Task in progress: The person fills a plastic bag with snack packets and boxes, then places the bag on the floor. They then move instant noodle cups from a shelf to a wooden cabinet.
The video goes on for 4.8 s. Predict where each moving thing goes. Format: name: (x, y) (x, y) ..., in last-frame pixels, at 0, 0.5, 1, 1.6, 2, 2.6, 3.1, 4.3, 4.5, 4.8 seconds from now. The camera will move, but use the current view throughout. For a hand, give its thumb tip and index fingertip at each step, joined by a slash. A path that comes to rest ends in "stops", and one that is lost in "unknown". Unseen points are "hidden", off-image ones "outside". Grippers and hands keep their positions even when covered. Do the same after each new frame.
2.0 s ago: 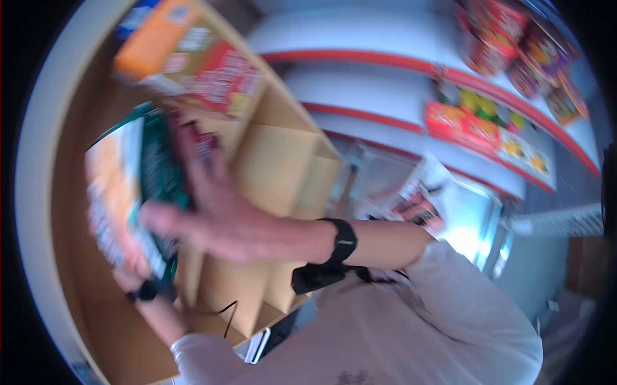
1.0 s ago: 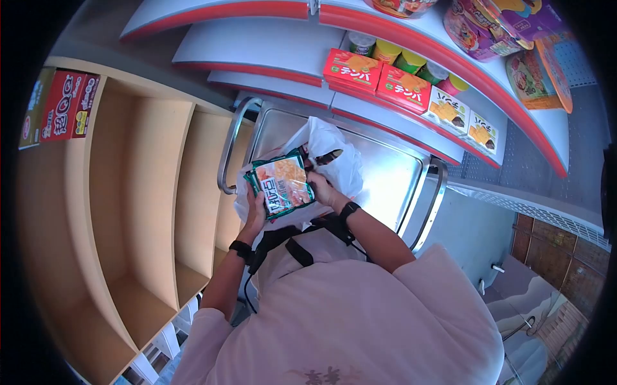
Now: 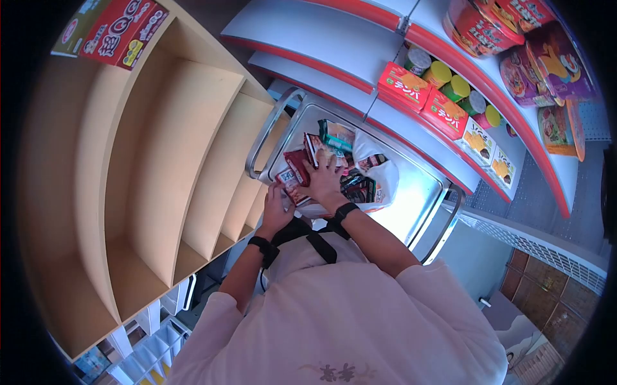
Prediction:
white plastic bag with orange print: (355, 181) (355, 181) (355, 181) (355, 181) (355, 181) (355, 181) (330, 186) (332, 180) (325, 176) (329, 170)
bunch of green and red snack packets: (313, 159) (317, 158) (308, 159) (320, 146) (323, 164) (331, 126) (336, 122) (373, 191) (354, 191) hidden
left hand: (291, 206)/(283, 183) (300, 198)/(279, 182) (290, 183)/(279, 177) (318, 152)/(294, 145) (323, 186)/(301, 161) (332, 201)/(308, 179) (299, 202)/(294, 198) (261, 179)/(260, 156) (240, 179)/(237, 152) (244, 205)/(245, 178)
right hand: (299, 191)/(307, 161) (328, 124)/(336, 106) (324, 141)/(314, 126) (328, 137)/(324, 120) (337, 134)/(335, 115) (333, 140)/(320, 123) (338, 142)/(333, 117) (380, 185)/(387, 175) (391, 166)/(401, 168) (435, 119)/(422, 122)

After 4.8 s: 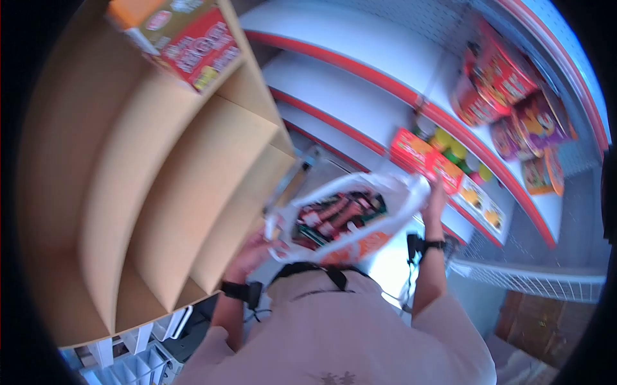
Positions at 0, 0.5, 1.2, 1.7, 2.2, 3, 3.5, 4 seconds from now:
stack of assorted snack boxes: (183, 37) (183, 37) (179, 15) (183, 11) (305, 95) (330, 192) (355, 244) (353, 239)
left hand: (275, 241)/(277, 218) (144, 126)/(155, 112) (126, 21)/(159, 23) (131, 28)/(163, 30) (192, 62)/(243, 70) (293, 215)/(296, 204) (325, 243)/(306, 233) (346, 247)/(330, 210)
right hand: (437, 178)/(426, 180) (427, 194)/(437, 191) (188, 14)/(233, 26) (166, 14)/(247, 13) (442, 141)/(398, 84) (374, 201)/(356, 193) (380, 225)/(374, 221) (382, 233)/(376, 231)

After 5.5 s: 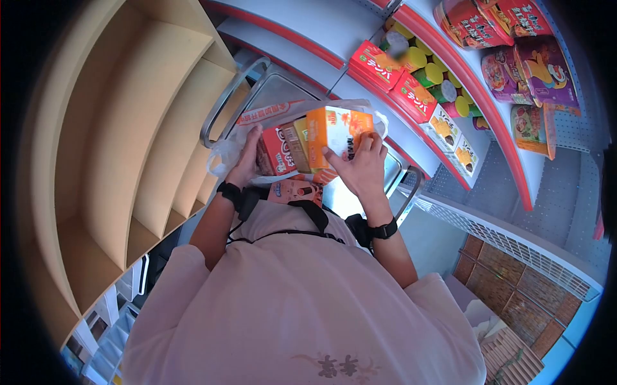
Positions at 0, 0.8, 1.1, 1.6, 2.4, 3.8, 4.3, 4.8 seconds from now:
white plastic bag with orange print: (294, 144) (292, 141) (295, 141) (292, 145) (292, 150) (309, 148) (294, 142) (286, 125)
stack of assorted snack boxes: (313, 144) (297, 140) (294, 129) (288, 125) (295, 137) stops
left hand: (261, 128)/(265, 129) (280, 144)/(242, 119) (259, 143)/(232, 116) (254, 142)/(215, 131) (211, 155)/(209, 130) (205, 183)/(195, 135) (174, 163)/(165, 109) (197, 147)/(198, 123)
right hand: (325, 156)/(366, 137) (325, 150)/(331, 142) (346, 159)/(355, 150) (347, 103)/(351, 103) (335, 187)/(332, 193) (384, 125)/(402, 110) (403, 114)/(394, 111) (373, 89)/(381, 82)

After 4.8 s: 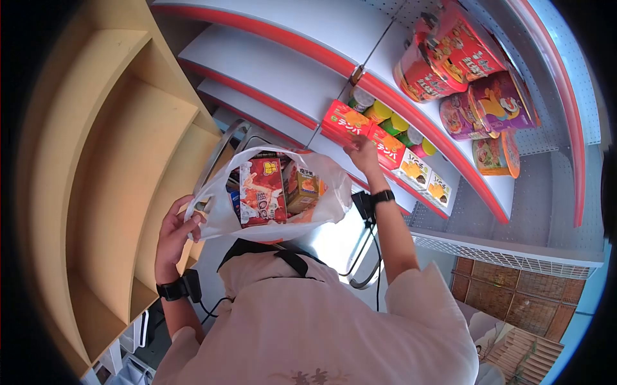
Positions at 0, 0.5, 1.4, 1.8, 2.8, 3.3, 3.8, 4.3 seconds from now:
white plastic bag with orange print: (272, 195) (268, 177) (300, 187) (312, 200) (280, 197) (285, 194) (284, 197) (277, 193)
red biscuit box: (346, 123) (346, 123) (322, 115) (312, 216) (338, 196) stops
red biscuit box: (386, 147) (386, 147) (386, 147) (386, 147) (386, 147) (383, 145) (365, 135) (356, 129)
left hand: (198, 220)/(196, 198) (274, 119)/(276, 102) (303, 123)/(319, 94) (304, 225)/(296, 200) (258, 209)/(227, 190) (209, 189)/(190, 169) (201, 202)/(189, 194) (203, 184)/(192, 178)
right hand: (345, 148)/(352, 139) (346, 156)/(350, 157) (328, 224)/(343, 206) (367, 183)/(362, 195) (387, 160)/(386, 164) (390, 153)/(386, 159) (381, 145)/(378, 153) (360, 139)/(366, 152)

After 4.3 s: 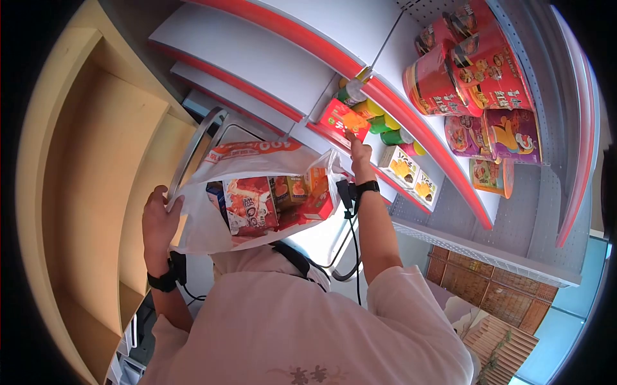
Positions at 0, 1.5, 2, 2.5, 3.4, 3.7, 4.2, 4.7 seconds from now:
white plastic bag with orange print: (260, 199) (269, 205) (273, 197) (276, 193) (277, 192) (278, 194) (275, 196) (278, 206)
red biscuit box: (344, 122) (211, 193) (217, 169) stops
white and yellow biscuit box: (400, 167) (400, 167) (400, 167) (400, 167) (375, 153) (372, 151) (386, 164) (221, 214)
left hand: (180, 198)/(167, 191) (194, 242)/(194, 193) (203, 223)/(203, 189) (223, 203)/(225, 187) (213, 206)/(216, 193) (214, 208)/(219, 196) (204, 223)/(204, 195) (211, 256)/(203, 198)
right hand: (348, 133)/(353, 146) (212, 214)/(233, 187) (255, 182)/(267, 162) (413, 185)/(407, 183) (377, 165)/(383, 169) (376, 166)/(381, 166) (397, 177)/(393, 172) (238, 233)/(251, 205)

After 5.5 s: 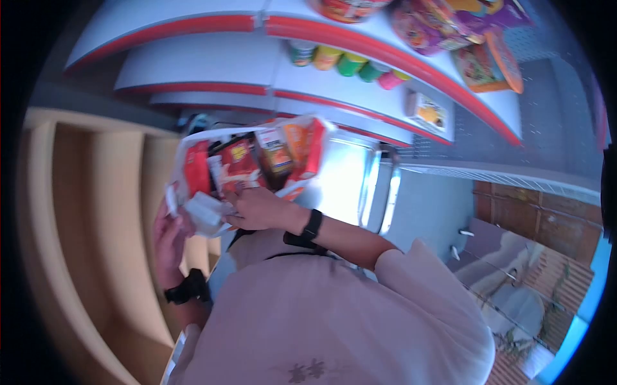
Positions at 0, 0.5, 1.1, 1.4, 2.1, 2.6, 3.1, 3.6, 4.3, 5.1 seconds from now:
white plastic bag with orange print: (249, 173) (257, 168) (270, 174) (271, 177) (214, 215) (228, 187) (254, 224) (352, 367) (374, 335) (347, 276)
white and yellow biscuit box: (206, 212) (219, 213) (219, 213) (219, 213) (219, 213) (219, 213) hidden hidden hidden hidden
white and yellow biscuit box: (428, 113) (426, 113) (405, 108) (409, 108) (243, 177) (255, 162) (255, 162) (255, 162) (255, 162) hidden
left hand: (180, 216)/(178, 186) (226, 206)/(227, 192) (232, 212)/(230, 198) (218, 226)/(211, 207) (161, 254)/(159, 211) (172, 269)/(172, 222) (232, 303)/(218, 264) outside/(345, 368) (361, 347)/(368, 335) (359, 313)/(364, 304)
right hand: (229, 218)/(230, 193) (437, 116)/(439, 122) (416, 112)/(424, 115) (421, 117)/(416, 113) (246, 186)/(247, 169) (317, 128)/(331, 117) (304, 142)/(302, 127) (356, 366)/(352, 357) (357, 329)/(360, 325) (338, 286)/(336, 282)

